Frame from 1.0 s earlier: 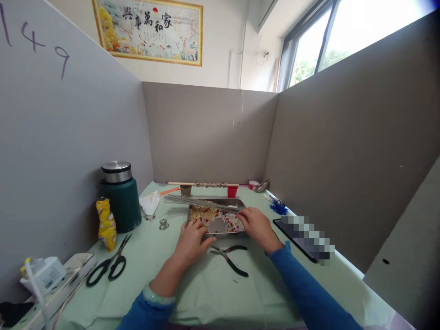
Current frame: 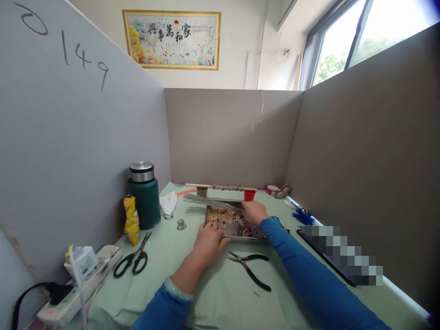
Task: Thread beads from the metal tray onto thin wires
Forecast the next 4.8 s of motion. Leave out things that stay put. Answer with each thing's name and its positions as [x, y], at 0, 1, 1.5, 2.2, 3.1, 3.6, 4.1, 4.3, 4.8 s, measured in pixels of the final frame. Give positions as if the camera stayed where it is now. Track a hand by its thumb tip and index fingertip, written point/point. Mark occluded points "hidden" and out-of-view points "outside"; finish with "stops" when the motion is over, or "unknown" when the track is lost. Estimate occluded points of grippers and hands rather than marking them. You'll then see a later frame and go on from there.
bundle of thin silver wires: [217, 204] [214, 203] [218, 198] [218, 197] [214, 202] [246, 177] [260, 170] [259, 179] [264, 174]
right hand: [243, 214]/[244, 211] [227, 211]/[230, 205] [232, 202]/[231, 204] [232, 200]/[230, 204] [225, 208]/[225, 207] [239, 181]/[242, 187] [248, 175]/[254, 186] [247, 182]/[253, 192] [251, 176]/[256, 189]

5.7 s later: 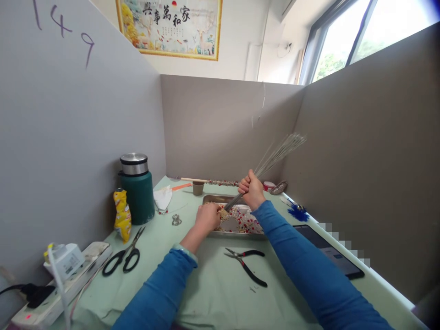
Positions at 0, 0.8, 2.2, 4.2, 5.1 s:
bundle of thin silver wires: [261, 171] [256, 181] [235, 172] [214, 198] [218, 196]
small brown cup: [198, 188] [198, 188] [198, 188] [202, 178] [199, 182]
left hand: [220, 212]/[223, 213] [228, 205]/[225, 207] [224, 211]/[227, 215] [194, 181]/[196, 181] [202, 178]/[200, 176]
right hand: [250, 169]/[251, 182] [251, 174]/[251, 183] [231, 181]/[235, 191] [227, 196]/[229, 196] [246, 186]/[248, 183]

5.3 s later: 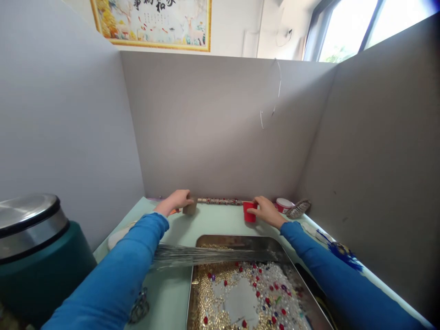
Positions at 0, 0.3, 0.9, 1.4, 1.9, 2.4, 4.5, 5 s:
wooden stick with beaded rings: [219, 201] [219, 201] [215, 203] [216, 188] [213, 186] [211, 186] [229, 204] [226, 207]
small red cup: [250, 213] [236, 218] [234, 216] [234, 216] [234, 216] [245, 211] [262, 215] [262, 215]
left hand: [193, 203]/[191, 201] [194, 215]/[193, 212] [187, 206]/[184, 211] [172, 183]/[171, 188] [178, 185]/[174, 197] [177, 190]/[172, 206] [201, 198]/[198, 201] [198, 204]/[199, 206]
right hand: [250, 209]/[253, 207] [234, 223]/[240, 221] [245, 208]/[246, 207] [249, 195]/[251, 198] [259, 189]/[263, 183] [244, 213]/[244, 202] [262, 214]/[259, 204] [262, 216]/[260, 202]

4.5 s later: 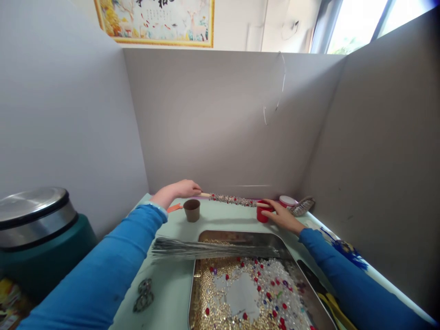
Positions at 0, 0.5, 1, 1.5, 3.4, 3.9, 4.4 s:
single thin wire: [237, 185] hidden hidden hidden hidden hidden outside
left hand: [202, 194]/[200, 197] [200, 200]/[201, 202] [197, 196]/[198, 198] [196, 191]/[197, 193] outside outside outside

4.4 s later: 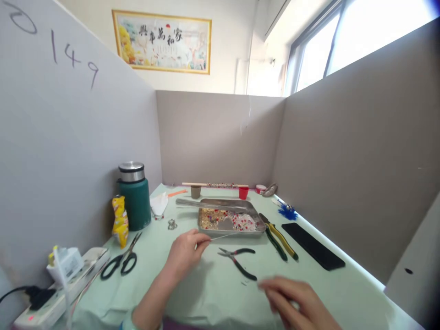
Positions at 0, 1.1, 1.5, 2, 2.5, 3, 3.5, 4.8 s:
single thin wire: [221, 237] [221, 199] [226, 220] [228, 223] [223, 209] [226, 213] [220, 211] [225, 212]
left hand: [206, 239]/[211, 240] [227, 208]/[228, 207] [223, 209]/[223, 209] [226, 211]/[224, 211] [227, 211]/[225, 212] [228, 211]/[230, 210] [219, 204]/[222, 201] [223, 209]/[225, 212]

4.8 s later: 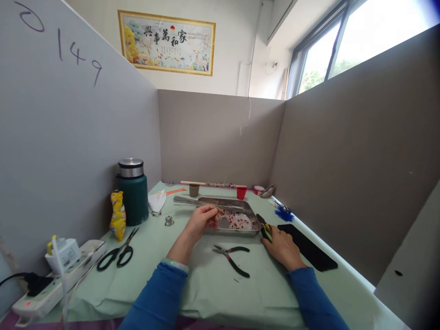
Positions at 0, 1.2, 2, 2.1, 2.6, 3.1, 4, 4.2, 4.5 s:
single thin wire: [221, 213] hidden hidden hidden hidden hidden hidden hidden [226, 233]
large pliers with yellow-green handles: [267, 232] [237, 234] [236, 237] [236, 237] [235, 238] [236, 240] [241, 242] [241, 242] [251, 240]
left hand: [218, 210]/[221, 212] [223, 219]/[225, 223] [223, 225]/[224, 230] [222, 226]/[222, 231] [223, 230]/[222, 235] [227, 228]/[225, 233] [227, 227]/[223, 236] [227, 229]/[223, 238] [224, 231]/[220, 239]
right hand: [264, 238]/[269, 230] [237, 246]/[232, 237] [236, 249]/[234, 246] [236, 250]/[234, 246] [236, 250]/[231, 243] [236, 253]/[234, 248] [238, 255]/[239, 256] [239, 256]/[241, 254] [247, 254]/[248, 260]

